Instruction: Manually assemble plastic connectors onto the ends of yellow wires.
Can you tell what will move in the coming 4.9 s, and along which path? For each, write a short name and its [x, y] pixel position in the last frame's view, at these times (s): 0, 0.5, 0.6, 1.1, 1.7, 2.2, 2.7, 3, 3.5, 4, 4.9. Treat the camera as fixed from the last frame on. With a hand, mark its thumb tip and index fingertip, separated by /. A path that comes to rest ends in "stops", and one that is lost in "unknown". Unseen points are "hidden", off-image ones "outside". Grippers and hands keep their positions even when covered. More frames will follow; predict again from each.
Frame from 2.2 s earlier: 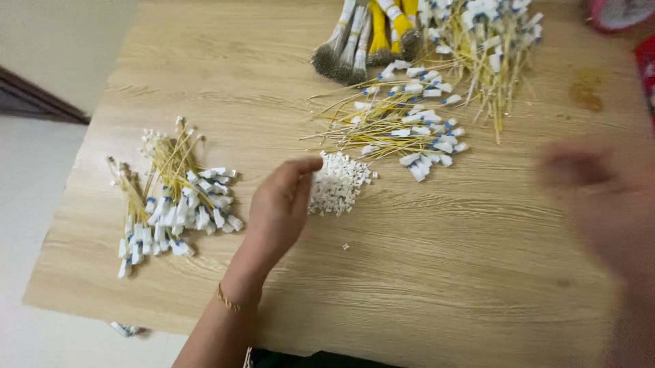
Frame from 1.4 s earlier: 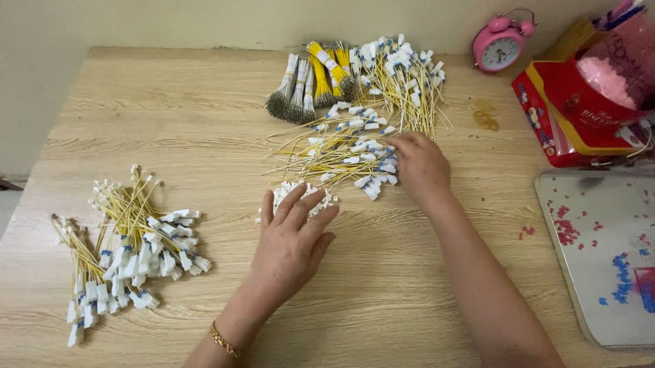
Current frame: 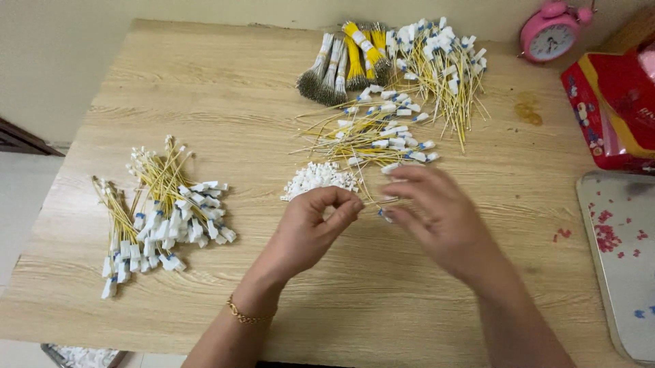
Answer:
yellow wire pair with white plug: [362, 199] [370, 200] [371, 200] [370, 199] [391, 202] [396, 206] [375, 213] [372, 214] [387, 219] [363, 237] [375, 253]
left hand: [356, 209]/[360, 213] [357, 203]/[364, 197] [357, 203]/[362, 195] [355, 199]/[357, 198] [352, 206]/[354, 200] [355, 208]/[356, 204] [340, 209]/[348, 199] [344, 213]/[350, 206] [350, 217]/[355, 210] [344, 244]/[350, 237] [328, 257]/[334, 250]
right hand: [396, 207]/[392, 187] [366, 205]/[364, 201] [366, 206]/[365, 203] [367, 201]/[365, 203] [390, 204]/[388, 208] [396, 210]/[392, 218] [376, 217]/[374, 225] [372, 218]/[372, 227] [372, 219]/[375, 229] [367, 234]/[370, 241] [420, 184]/[425, 192]

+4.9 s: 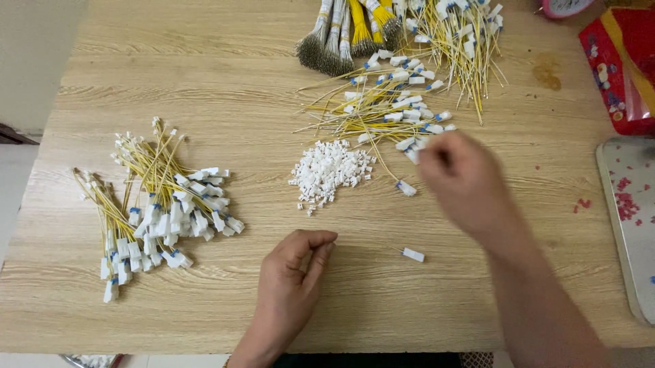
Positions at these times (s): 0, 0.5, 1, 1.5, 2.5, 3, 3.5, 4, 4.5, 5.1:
yellow wire pair with white plug: [385, 166] [385, 166] [440, 176] [422, 209] [388, 225] [386, 220] [389, 224] [401, 221] [441, 204] [462, 185]
left hand: [328, 249]/[334, 241] [349, 202]/[355, 187] [413, 191]/[415, 179] [384, 203]/[389, 170] [362, 220]/[365, 222] [350, 215]/[363, 210] [351, 207]/[356, 202] [356, 207]/[357, 203] [355, 209]/[360, 193] [366, 175]/[362, 169]

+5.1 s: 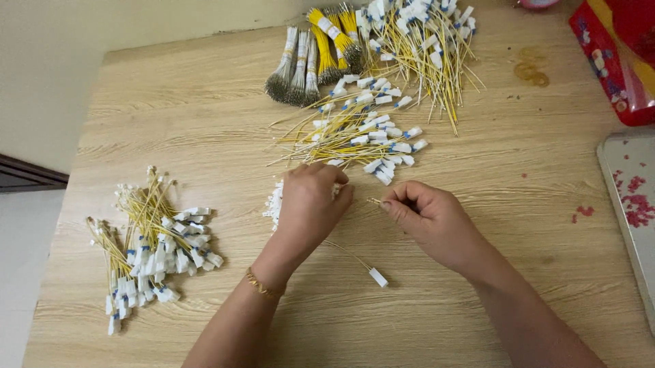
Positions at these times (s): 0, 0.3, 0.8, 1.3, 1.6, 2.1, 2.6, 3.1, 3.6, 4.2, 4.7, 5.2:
yellow wire pair with white plug: [393, 205] [381, 213] [366, 228] [371, 231] [367, 229] [374, 231] [375, 234] [374, 237] [375, 235] [376, 236] [369, 236] [366, 230]
small white connector housing: hidden hidden hidden hidden [331, 227] [336, 234] [337, 237] [338, 239] [337, 236] hidden hidden [339, 235]
left hand: [346, 192]/[341, 187] [337, 216]/[333, 198] [332, 236]/[334, 234] [333, 236]/[336, 235] [322, 230]/[334, 217] [326, 232]/[339, 225] [325, 236]/[338, 228] [329, 236]/[342, 230] [328, 234]/[339, 224] [331, 238]/[341, 232] [331, 238]/[340, 231] [332, 237]/[333, 222]
right hand: [389, 206]/[385, 212] [374, 219]/[373, 226] [351, 241]/[355, 242] [345, 241]/[353, 243] [351, 242]/[359, 244] [351, 240]/[359, 244] [353, 245]/[363, 253] [351, 247]/[366, 255] [352, 244]/[362, 253] [352, 246]/[363, 255] [349, 243]/[356, 250] [345, 240]/[356, 244]

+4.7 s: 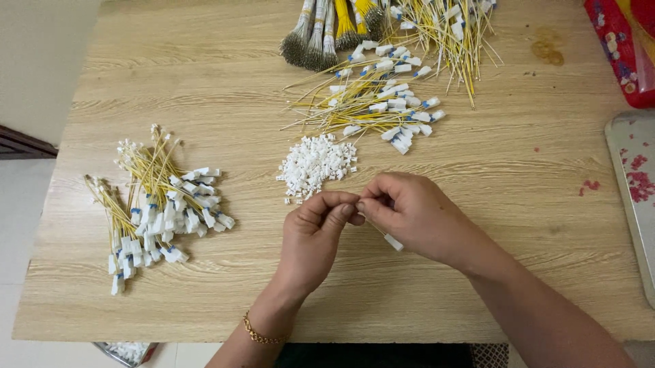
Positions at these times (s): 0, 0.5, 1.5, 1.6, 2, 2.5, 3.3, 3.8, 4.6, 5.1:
yellow wire pair with white plug: [381, 206] [379, 200] [381, 238] stops
yellow wire pair with white plug: hidden hidden hidden hidden hidden [379, 156] [344, 185] [380, 181] [379, 185] [387, 174]
small white connector housing: hidden [355, 201] hidden hidden hidden [327, 232] stops
left hand: [347, 204]/[355, 198] [347, 203]/[349, 189] [339, 232]/[340, 227] [343, 237]/[341, 215] [366, 227]/[364, 199] [374, 169]/[376, 171] [338, 190]/[341, 189] [330, 187]/[343, 182] [336, 183]/[344, 181] [347, 180]/[349, 170]
right hand: [367, 209]/[372, 217] [362, 206]/[373, 211] [426, 102]/[417, 99] [425, 107]/[416, 99] [413, 119]/[410, 111] [392, 154]/[388, 145] [346, 186]/[337, 182] [364, 185]/[359, 184] [358, 188]/[352, 188] [365, 179]/[366, 186]

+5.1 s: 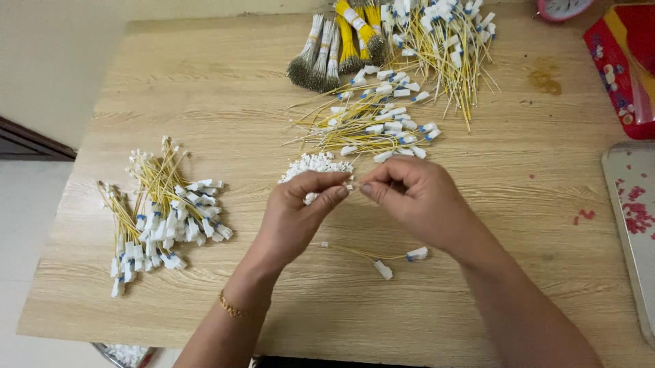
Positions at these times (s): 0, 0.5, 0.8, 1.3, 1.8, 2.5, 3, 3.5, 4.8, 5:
yellow wire pair with white plug: [387, 186] [385, 170] [383, 168] [369, 161] [364, 159] [371, 161] [383, 162] [388, 164] [387, 168] [384, 161]
left hand: [348, 190]/[351, 182] [347, 183]/[343, 189] [358, 177]/[349, 187] [354, 164]/[358, 154] [350, 160]/[353, 156] [342, 161]/[347, 150] stops
right hand: [366, 189]/[366, 196] [380, 154]/[374, 156] [380, 151]/[378, 155] [365, 167]/[367, 173] [365, 164]/[363, 170] [374, 160]/[367, 172] [370, 161]/[373, 173] [368, 165]/[374, 177] [368, 170]/[371, 179] [372, 166]/[371, 173]

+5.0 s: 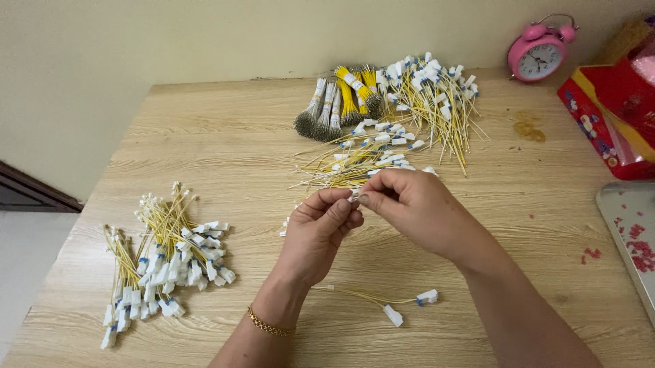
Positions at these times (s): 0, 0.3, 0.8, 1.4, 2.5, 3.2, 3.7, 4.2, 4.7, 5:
yellow wire pair with white plug: [379, 196] [377, 196] [376, 199] [362, 242] [363, 280] stops
yellow wire pair with white plug: hidden hidden hidden hidden [382, 175] [376, 221] [374, 237] [360, 231] [369, 227] [365, 220]
left hand: [343, 203]/[347, 194] [347, 204]/[350, 194] [349, 205]/[352, 196] [327, 246]/[327, 240] [362, 231]/[355, 199] [347, 227]/[358, 222] [363, 247]/[362, 252] [354, 238]/[357, 237] [340, 238]/[345, 228] [335, 223]/[343, 225]
right hand: [368, 202]/[369, 209] [372, 198]/[370, 205] [366, 201]/[366, 208] [417, 176]/[417, 170] [406, 183]/[396, 170] [410, 220]/[396, 176] [407, 243]/[383, 200] [357, 239]/[351, 235] [364, 234]/[359, 233] [353, 228]/[348, 227]

